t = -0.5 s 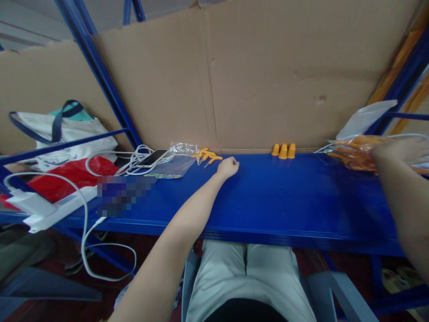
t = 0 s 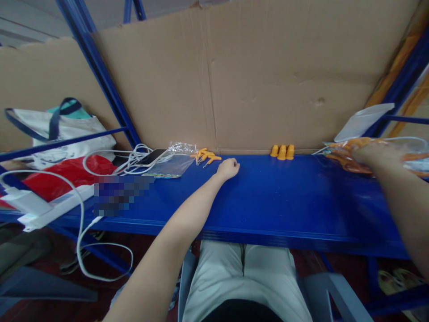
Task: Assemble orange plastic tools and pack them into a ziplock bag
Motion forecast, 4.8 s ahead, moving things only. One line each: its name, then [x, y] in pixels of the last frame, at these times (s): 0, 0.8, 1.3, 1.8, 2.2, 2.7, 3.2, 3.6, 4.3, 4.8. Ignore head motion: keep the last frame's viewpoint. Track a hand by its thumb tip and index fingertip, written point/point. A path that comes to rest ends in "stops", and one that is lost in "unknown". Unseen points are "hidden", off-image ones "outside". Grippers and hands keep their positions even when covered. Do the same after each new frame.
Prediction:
orange T-handle corkscrew: [213, 158] [214, 158] [221, 161] [227, 165] [230, 165] [232, 165] stops
orange plastic corkscrew sleeve: [282, 153] [282, 153] [282, 153] [282, 153] [277, 155] [277, 157] [277, 157] [274, 156] [274, 157] [276, 163]
left hand: [237, 164]/[237, 167] [219, 165]/[212, 156] [221, 164]/[221, 163] [223, 168]/[228, 162] [225, 165]/[230, 164] [227, 165]/[230, 165] stops

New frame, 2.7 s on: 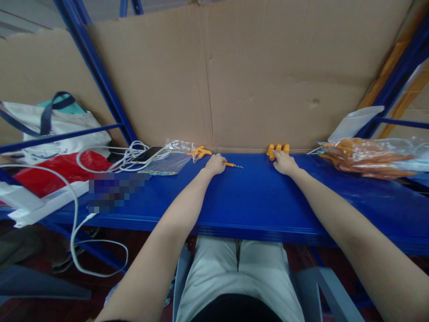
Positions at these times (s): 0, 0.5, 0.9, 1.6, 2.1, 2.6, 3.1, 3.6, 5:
orange plastic corkscrew sleeve: [272, 156] [272, 156] [270, 155] [270, 156] [271, 162] [256, 163] [254, 163] [255, 161] [251, 158]
left hand: [223, 163]/[227, 163] [226, 164]/[227, 165] [226, 164]/[227, 165] [226, 164]/[227, 165] [226, 164]/[226, 164] [224, 165]/[225, 163] [225, 165]/[226, 164] [227, 167]/[228, 164] [235, 168]/[234, 161]
right hand: [274, 161]/[270, 151] [274, 161]/[268, 154] [274, 161]/[266, 157] [270, 160]/[264, 154] [273, 162]/[266, 152] [260, 165]/[253, 157] [257, 164]/[253, 157] [261, 163]/[257, 157] [254, 161]/[251, 153]

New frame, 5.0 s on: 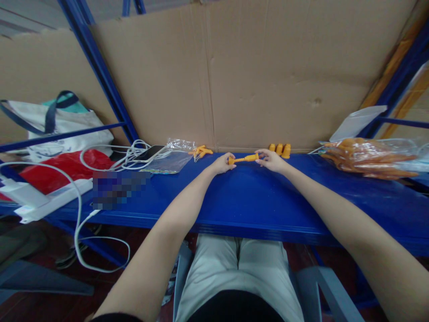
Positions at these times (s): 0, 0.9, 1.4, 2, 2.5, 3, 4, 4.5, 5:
right hand: [254, 160]/[252, 153] [253, 162]/[253, 162] [253, 152]/[257, 166] [252, 153]/[255, 166] [253, 160]/[253, 160] [251, 158]/[252, 160] [252, 155]/[255, 165] [252, 160]/[251, 159] [252, 158]/[250, 162]

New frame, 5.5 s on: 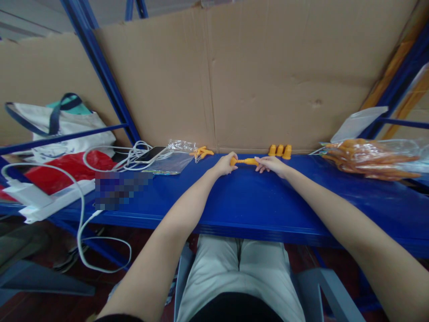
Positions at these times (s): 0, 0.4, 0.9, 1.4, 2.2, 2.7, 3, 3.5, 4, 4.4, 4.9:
orange T-handle corkscrew: [235, 161] [236, 157] [263, 154] stops
orange plastic corkscrew sleeve: [252, 162] [252, 158] [271, 158] hidden hidden hidden hidden [272, 161] stops
orange T-handle corkscrew: hidden [201, 153] [201, 153] [203, 155] [235, 164] stops
orange plastic corkscrew sleeve: [287, 153] [287, 153] [287, 153] [287, 153] [287, 153] [287, 153] [287, 153] [287, 153] [288, 160] [286, 161] [281, 160]
left hand: [236, 168]/[237, 161] [235, 166]/[235, 148] [219, 160]/[212, 150] [213, 162]/[207, 156] [236, 162]/[238, 166] [231, 165]/[235, 160] [231, 165]/[234, 160] [231, 165]/[235, 161] [231, 165]/[235, 160] [231, 166]/[235, 161] [227, 164]/[232, 159]
right hand: [253, 157]/[254, 165] [254, 155]/[254, 160] [266, 159]/[270, 151] [263, 163]/[260, 158] [264, 163]/[261, 162] [265, 163]/[262, 163] [264, 160]/[260, 157] [284, 154]/[284, 148] [284, 161]/[285, 159] [282, 159]/[285, 154] [278, 163]/[279, 163]

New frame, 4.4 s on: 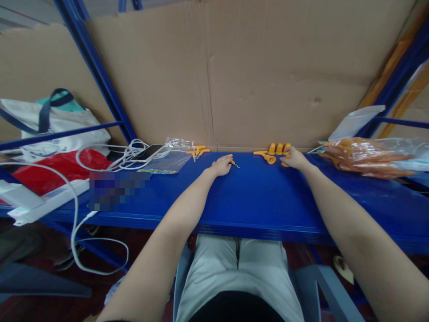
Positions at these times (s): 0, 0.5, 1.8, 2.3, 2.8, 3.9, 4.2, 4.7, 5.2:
orange plastic corkscrew sleeve: [285, 160] [279, 158] [254, 159] [248, 162] [248, 159] [248, 156] stops
left hand: [230, 164]/[233, 159] [225, 163]/[231, 157] [225, 159]/[226, 155] [227, 162]/[230, 156] [229, 164]/[231, 160] [230, 163]/[231, 157] [230, 164]/[231, 155] [232, 168]/[233, 159] [234, 167]/[233, 159]
right hand: [280, 158]/[283, 153] [277, 162]/[277, 161] [258, 160]/[255, 157] [252, 163]/[249, 160] [251, 160]/[246, 156] [251, 158]/[245, 155] [251, 158]/[246, 154] [251, 163]/[249, 156] [253, 161]/[250, 156]

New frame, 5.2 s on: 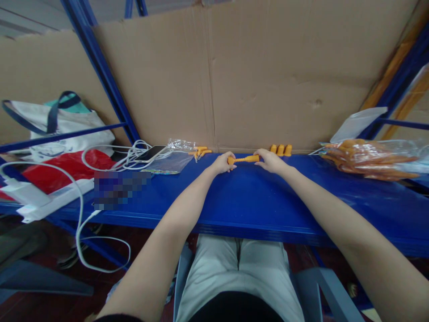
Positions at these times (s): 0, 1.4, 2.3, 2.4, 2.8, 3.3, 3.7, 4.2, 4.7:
left hand: [236, 167]/[235, 160] [234, 166]/[234, 160] [236, 166]/[235, 160] [236, 166]/[235, 160] [236, 166]/[235, 160] [238, 166]/[237, 161] [240, 168]/[240, 162] [243, 167]/[242, 161] [246, 168]/[242, 162]
right hand: [255, 162]/[251, 157] [250, 160]/[254, 161] [253, 154]/[257, 164] [253, 154]/[257, 164] [251, 154]/[256, 163] [251, 153]/[256, 159] [254, 153]/[256, 162] [257, 155]/[258, 164] [257, 148]/[258, 158]

